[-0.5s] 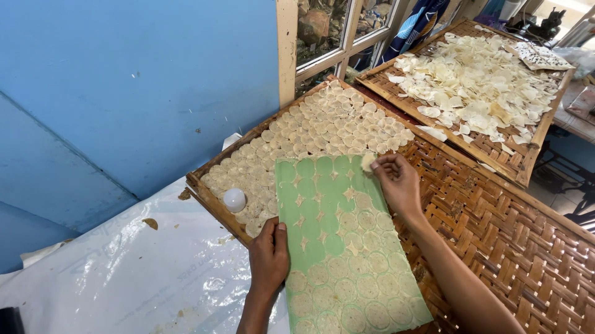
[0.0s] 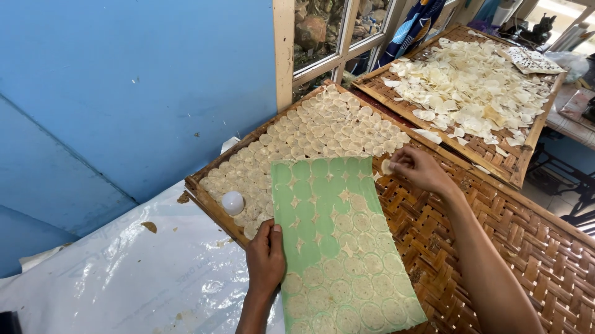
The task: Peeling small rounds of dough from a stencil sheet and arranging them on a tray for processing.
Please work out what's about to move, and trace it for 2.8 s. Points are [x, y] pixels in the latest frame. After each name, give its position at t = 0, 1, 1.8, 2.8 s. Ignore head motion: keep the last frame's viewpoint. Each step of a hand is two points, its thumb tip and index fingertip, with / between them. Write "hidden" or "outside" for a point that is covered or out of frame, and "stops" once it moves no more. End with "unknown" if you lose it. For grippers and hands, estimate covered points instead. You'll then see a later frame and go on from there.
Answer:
green stencil sheet with dough rounds: [338, 248] [339, 247] [338, 253] outside
small dough round: [387, 167] [380, 156] [382, 164] [382, 164]
left hand: [278, 229]/[284, 225] [278, 229]/[283, 226] [270, 226]/[281, 226] outside
right hand: [392, 166]/[393, 165] [378, 155]/[381, 144] [365, 195]/[365, 187] [385, 301]/[370, 276]

